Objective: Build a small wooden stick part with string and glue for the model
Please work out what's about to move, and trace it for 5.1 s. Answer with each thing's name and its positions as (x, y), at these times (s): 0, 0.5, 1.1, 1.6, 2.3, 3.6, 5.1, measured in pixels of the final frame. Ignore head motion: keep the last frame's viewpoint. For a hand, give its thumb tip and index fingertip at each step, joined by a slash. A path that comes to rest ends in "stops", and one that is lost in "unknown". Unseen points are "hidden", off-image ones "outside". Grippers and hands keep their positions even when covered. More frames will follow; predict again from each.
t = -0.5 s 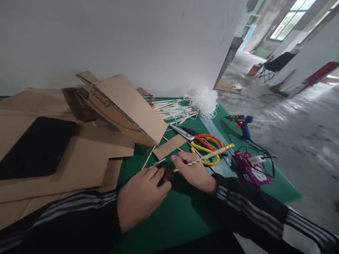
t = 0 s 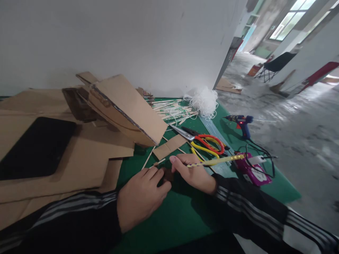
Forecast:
yellow patterned pencil: (209, 163) (206, 161) (205, 161) (205, 161) (204, 157) (199, 146) (196, 142)
right hand: (171, 159)/(174, 174) (171, 158)/(179, 170) (171, 159)/(180, 171) (170, 160)/(180, 171) (172, 158)/(178, 172) (188, 148)/(180, 163) (195, 136)/(193, 155)

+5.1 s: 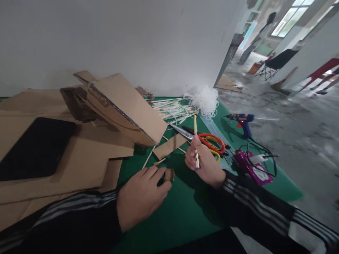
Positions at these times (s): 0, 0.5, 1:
yellow patterned pencil: (196, 142) (184, 148) (179, 163)
left hand: (163, 191)/(164, 190) (163, 191)/(165, 188) (163, 183)/(163, 183)
right hand: (195, 135)/(193, 155) (176, 152)/(191, 166) (176, 163)/(184, 172)

